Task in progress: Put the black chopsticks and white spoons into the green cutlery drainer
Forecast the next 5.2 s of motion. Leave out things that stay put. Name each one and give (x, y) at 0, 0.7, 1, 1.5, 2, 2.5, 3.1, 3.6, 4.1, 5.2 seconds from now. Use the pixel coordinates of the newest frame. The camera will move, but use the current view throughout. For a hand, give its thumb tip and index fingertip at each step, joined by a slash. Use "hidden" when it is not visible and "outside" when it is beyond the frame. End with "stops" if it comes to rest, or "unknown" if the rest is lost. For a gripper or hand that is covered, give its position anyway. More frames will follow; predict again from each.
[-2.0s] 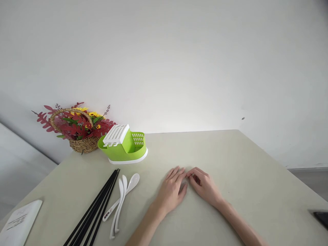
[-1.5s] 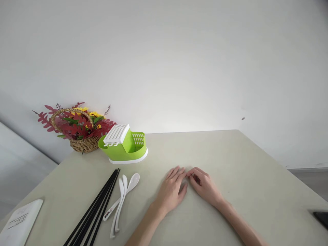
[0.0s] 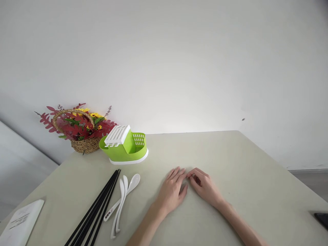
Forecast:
bunch of black chopsticks: (96, 211) (96, 211) (96, 211) (96, 211) (96, 211) (97, 211) (98, 209) (99, 208) (98, 207) (105, 196)
left hand: (186, 186)/(191, 174) (186, 186)/(190, 174) (186, 186)/(191, 174) (192, 233)/(196, 205) (103, 237)/(89, 221) (92, 235)/(71, 222) (89, 230)/(79, 217) (89, 225)/(82, 216) (88, 225)/(86, 215) (92, 214)/(94, 211)

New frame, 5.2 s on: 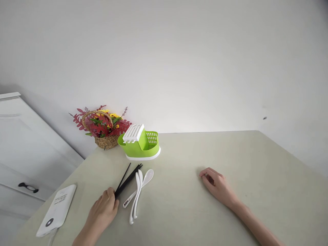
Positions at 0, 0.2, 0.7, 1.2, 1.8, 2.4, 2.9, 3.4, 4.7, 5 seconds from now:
bunch of white spoons: (138, 192) (138, 192) (138, 192) (138, 192) (138, 192) (138, 192) (138, 192) (141, 183) (218, 196) (220, 197)
bunch of black chopsticks: (124, 184) (122, 185) (120, 184) (181, 198) (183, 196) (185, 199) (191, 208) stops
left hand: (113, 198)/(114, 197) (112, 201)/(115, 194) (113, 199)/(113, 202) (162, 212)/(168, 206) (171, 211)/(171, 204) (173, 216)/(174, 208) (146, 193)/(135, 185) (141, 189)/(136, 195) (215, 200)/(210, 198) (217, 200)/(213, 198)
right hand: (203, 176)/(201, 179) (203, 176)/(201, 179) (203, 176)/(201, 179) (204, 175)/(201, 177) (209, 171)/(206, 172) (208, 173)/(205, 173) (208, 172)/(205, 173) (207, 172)/(205, 173) (238, 160)/(234, 159) (238, 160)/(234, 159)

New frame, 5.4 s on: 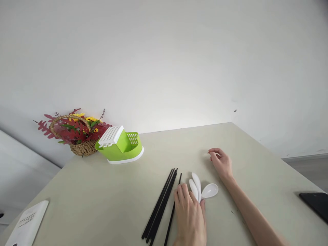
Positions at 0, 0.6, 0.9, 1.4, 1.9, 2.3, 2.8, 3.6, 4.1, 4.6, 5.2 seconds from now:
green cutlery drainer: (120, 147) (120, 147) (122, 147) (137, 144) (172, 141) (183, 141) stops
bunch of white spoons: (200, 192) (200, 199) stops
left hand: (199, 199)/(194, 195) (146, 154)/(140, 148) (117, 138)/(113, 131) (135, 136)/(133, 128) (180, 131)/(175, 125) (196, 135)/(189, 128) (152, 156)/(153, 154) (150, 164)/(152, 165) (152, 165)/(153, 166) (157, 168)/(158, 170) (166, 180)/(160, 182)
right hand: (211, 154)/(209, 153) (210, 155)/(207, 154) (209, 155)/(207, 155) (209, 155)/(206, 155) (208, 155)/(205, 155) (208, 155)/(205, 155) (208, 156)/(206, 150) (207, 156)/(207, 148) (204, 157)/(199, 147) (203, 157)/(199, 149) (209, 155)/(210, 151)

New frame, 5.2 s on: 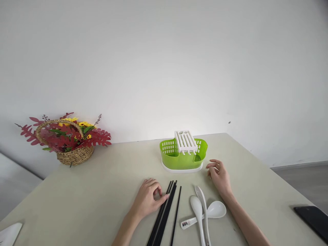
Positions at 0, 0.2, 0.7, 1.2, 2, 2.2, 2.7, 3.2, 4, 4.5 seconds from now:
pair of black chopsticks: (160, 213) (160, 212) (159, 212) (158, 212) (158, 213) (157, 214) (141, 208) (135, 200) (155, 175) (168, 175)
left hand: (167, 194)/(160, 197) (166, 193)/(161, 196) (164, 192)/(161, 195) (164, 194)/(161, 195) (163, 196)/(161, 195) (162, 198)/(160, 196) (138, 213)/(141, 207) (127, 206)/(136, 203) (154, 172)/(151, 171) (165, 173)/(163, 171)
right hand: (209, 166)/(210, 162) (209, 167)/(209, 162) (208, 167)/(208, 163) (208, 167)/(208, 163) (208, 168)/(207, 163) (208, 167)/(207, 163) (207, 167)/(206, 162) (207, 168)/(207, 163) (203, 170)/(202, 168) (193, 183)/(190, 179)

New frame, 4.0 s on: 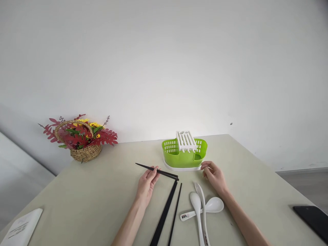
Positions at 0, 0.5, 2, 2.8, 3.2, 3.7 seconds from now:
pair of black chopsticks: (158, 172) (169, 171) (168, 172) (148, 164) (156, 134) (172, 137)
left hand: (157, 169)/(154, 168) (167, 170)/(165, 168) (166, 170)/(170, 169) (146, 165)/(147, 167) (156, 135)/(155, 137) (174, 136)/(173, 138)
right hand: (203, 168)/(202, 166) (193, 179)/(190, 176) (193, 172)/(192, 174) (198, 171)/(196, 171) (199, 167)/(196, 170) (199, 165)/(196, 169)

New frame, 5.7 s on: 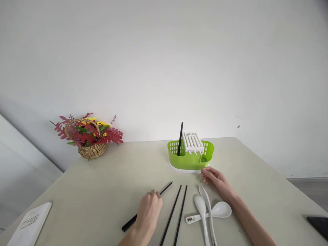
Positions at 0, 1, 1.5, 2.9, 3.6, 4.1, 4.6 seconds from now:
pair of black chopsticks: (148, 206) (174, 170) (174, 171) (161, 133) (176, 137) stops
left hand: (161, 202)/(159, 207) (171, 168)/(170, 169) (172, 169)/(171, 170) (162, 132)/(160, 134) (180, 136)/(178, 139) (176, 136)/(174, 135) (174, 178)/(171, 177)
right hand: (204, 170)/(202, 174) (199, 175)/(196, 175) (198, 176)/(196, 180) (202, 170)/(199, 173) stops

